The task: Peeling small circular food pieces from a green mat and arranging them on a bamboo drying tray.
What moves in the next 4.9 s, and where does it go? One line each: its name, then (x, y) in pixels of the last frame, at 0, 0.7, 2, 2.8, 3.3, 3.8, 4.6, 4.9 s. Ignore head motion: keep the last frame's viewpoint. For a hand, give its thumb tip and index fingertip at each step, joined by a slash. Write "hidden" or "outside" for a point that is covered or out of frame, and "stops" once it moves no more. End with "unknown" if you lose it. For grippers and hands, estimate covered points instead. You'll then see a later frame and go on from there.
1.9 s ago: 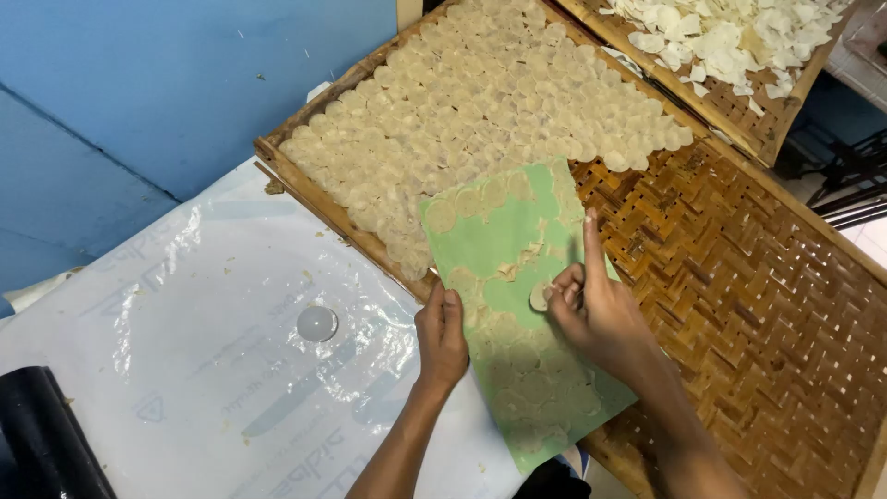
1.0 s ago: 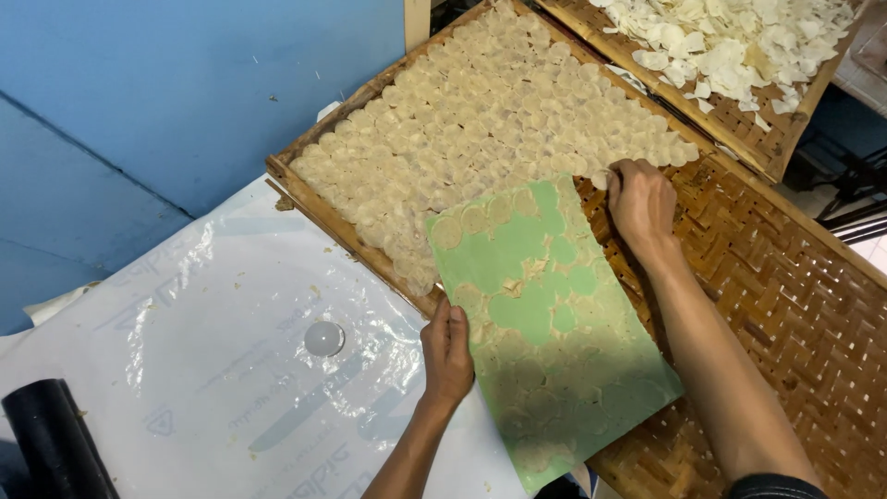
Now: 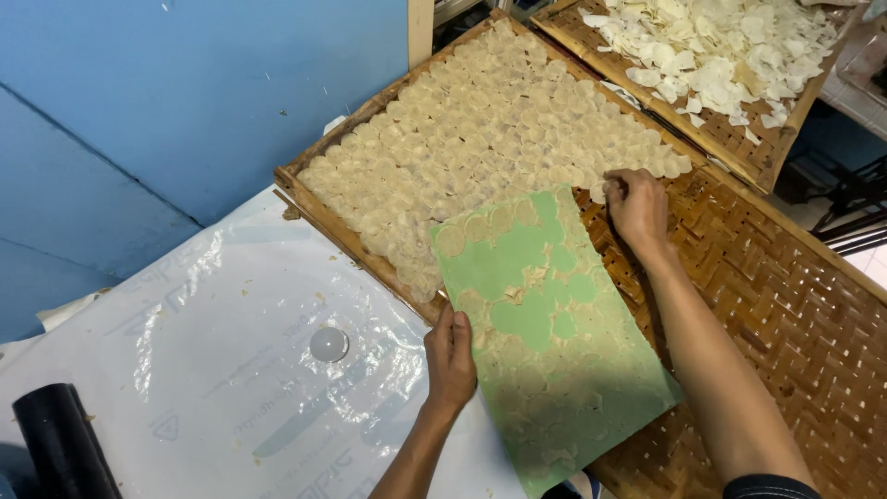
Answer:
green mat: (549, 337) (546, 339) (552, 387) (512, 419) (508, 434) (510, 436) (511, 432) (515, 429)
round dough piece: hidden (567, 205) (609, 229) (582, 192) hidden hidden hidden hidden
round dough piece: hidden hidden hidden hidden (462, 313) (457, 315) (488, 332) (514, 355)
left hand: (457, 315)/(480, 313) (457, 315)/(481, 311) (439, 368)/(471, 367) (396, 459)/(419, 426) stops
right hand: (607, 188)/(606, 181) (559, 205)/(567, 199) (619, 228)/(614, 219) (593, 196)/(596, 182) (463, 319)/(460, 304) (456, 318)/(459, 310) (497, 327)/(494, 322) (528, 347)/(513, 329)

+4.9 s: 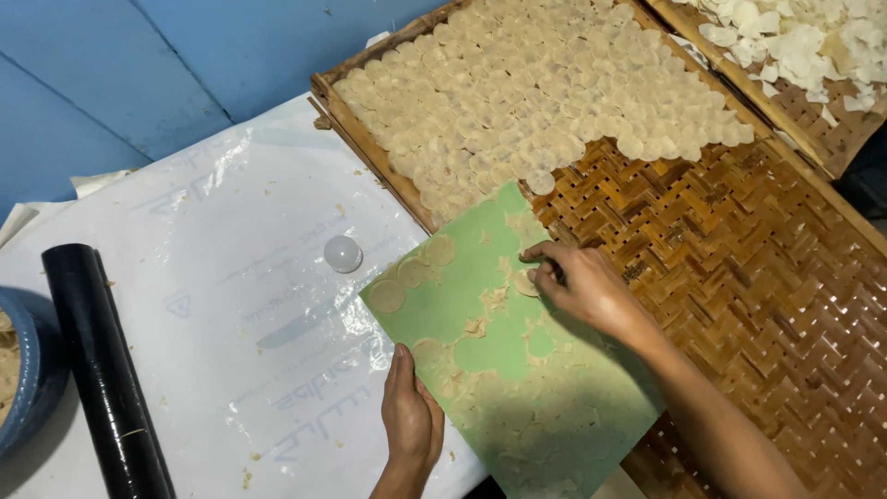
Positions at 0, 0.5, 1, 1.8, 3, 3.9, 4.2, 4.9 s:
round dough piece: (525, 281) (538, 311) (586, 256) (614, 142) hidden hidden hidden hidden
round dough piece: (438, 251) (438, 251) (438, 251) (438, 251) (451, 251) (607, 145) (597, 143) hidden
right hand: (540, 275)/(529, 258) (551, 304)/(526, 281) (600, 251)/(601, 248) (625, 136)/(628, 126) (459, 259)/(458, 250) (613, 148)/(612, 142) (598, 154)/(606, 132) (447, 274)/(444, 262)

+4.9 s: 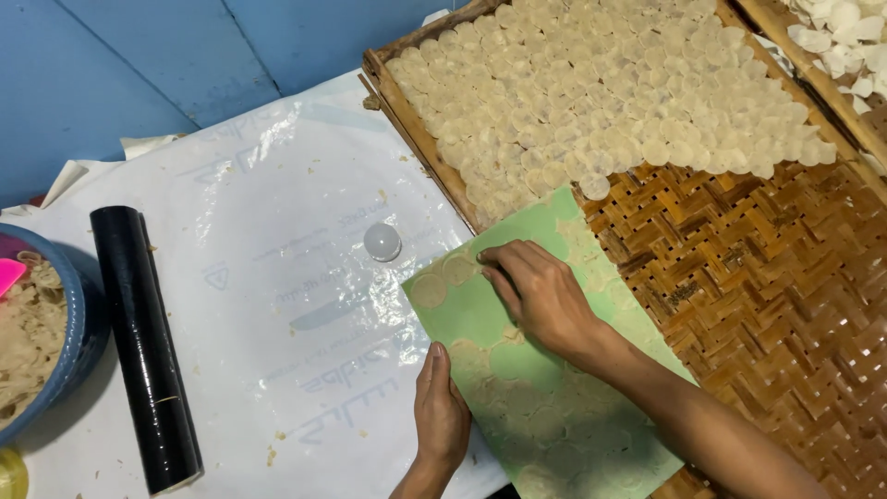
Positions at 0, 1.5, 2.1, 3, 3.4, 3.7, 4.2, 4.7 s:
green mat: (554, 347) (558, 352) (555, 348) (556, 351) (558, 351) (559, 353) (556, 353) (567, 369)
round dough piece: (456, 269) (456, 269) (456, 269) (456, 269) (456, 269) (465, 272) (506, 276) (647, 180)
right hand: (489, 273)/(487, 260) (473, 287)/(469, 268) (508, 273)/(507, 264) (480, 293)/(482, 280) (472, 286)/(473, 268) (465, 281)/(467, 259) (520, 279)/(516, 262) (661, 182)/(666, 175)

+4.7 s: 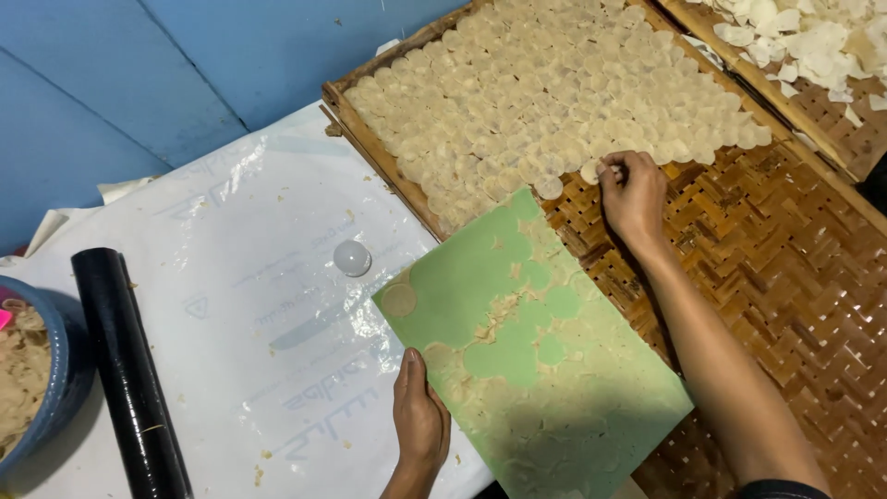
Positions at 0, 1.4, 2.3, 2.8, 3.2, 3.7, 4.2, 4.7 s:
green mat: (532, 352) (509, 356) (537, 362) (530, 360) (530, 360) (533, 368) (531, 371) (533, 363)
round dough piece: (399, 299) (367, 337) (582, 168) (572, 173) (572, 173) (572, 173) (572, 173) hidden
round dough piece: hidden hidden hidden hidden (453, 392) (450, 390) (502, 303) (566, 174)
left hand: (409, 357)/(436, 335) (398, 387)/(427, 352) (421, 397)/(445, 365) (421, 391)/(454, 362) (412, 392)/(448, 365) (416, 395)/(448, 378) (415, 394)/(448, 360) (418, 394)/(448, 363)
right hand: (604, 172)/(608, 165) (380, 358)/(380, 346) (600, 165)/(601, 158) (571, 199)/(578, 187) (475, 372)/(459, 353) (444, 397)/(450, 396) (512, 304)/(504, 293) (572, 172)/(576, 165)

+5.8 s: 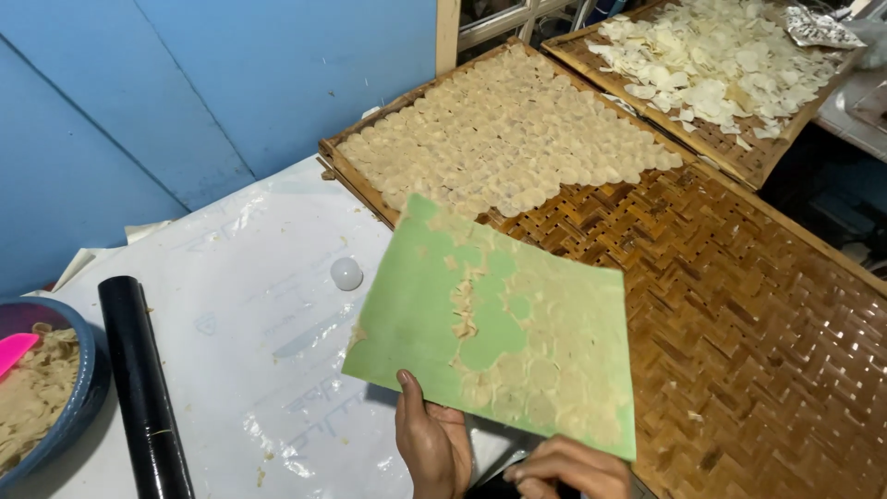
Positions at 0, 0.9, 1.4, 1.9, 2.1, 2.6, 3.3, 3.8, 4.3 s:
green mat: (492, 326) (538, 322) (542, 364) (439, 375) (437, 360) (451, 375) (436, 378) (438, 369) (458, 367)
right hand: (521, 472)/(524, 476) (590, 422)/(591, 367) (652, 399)/(620, 342) (592, 322)/(586, 292) (554, 333)/(545, 305) (503, 319)/(492, 296) (512, 478)/(494, 453) outside/(522, 477) (542, 470)/(548, 467)

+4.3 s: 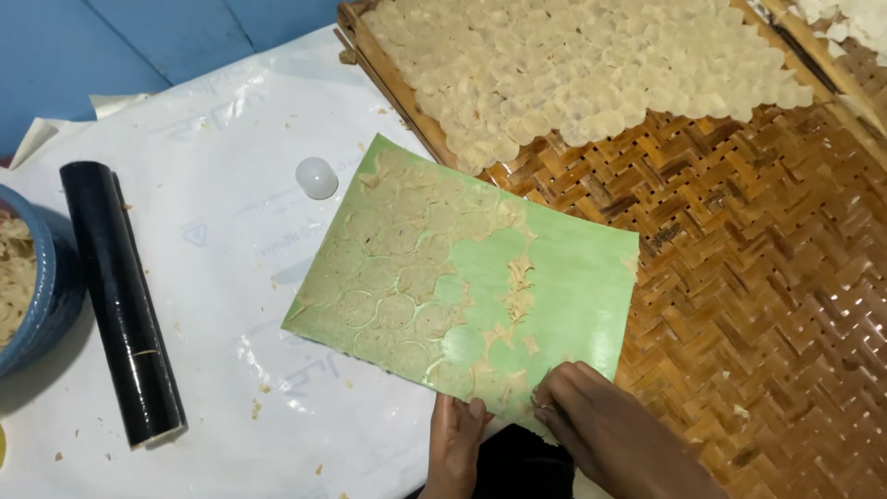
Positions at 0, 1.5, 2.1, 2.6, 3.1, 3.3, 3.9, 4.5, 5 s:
round dough piece: (538, 399) (546, 164) (551, 159) (551, 159) (551, 159) (551, 159) (551, 159) (551, 159) hidden
round dough piece: hidden hidden hidden hidden hidden hidden (528, 401) (527, 395) (533, 192)
left hand: (480, 409)/(475, 369) (473, 407)/(473, 359) (476, 409)/(483, 376) (491, 438)/(486, 392) (503, 440)/(491, 379) (506, 444)/(492, 377) (506, 445)/(492, 379) (508, 444)/(493, 385) (504, 441)/(489, 378)
right hand: (542, 412)/(548, 409) (556, 159)/(560, 153) (545, 190)/(551, 164) (528, 415)/(515, 394) (563, 407)/(546, 383) (538, 418)/(532, 387) (538, 408)/(539, 403) (538, 399)/(538, 393) (537, 192)/(539, 185)

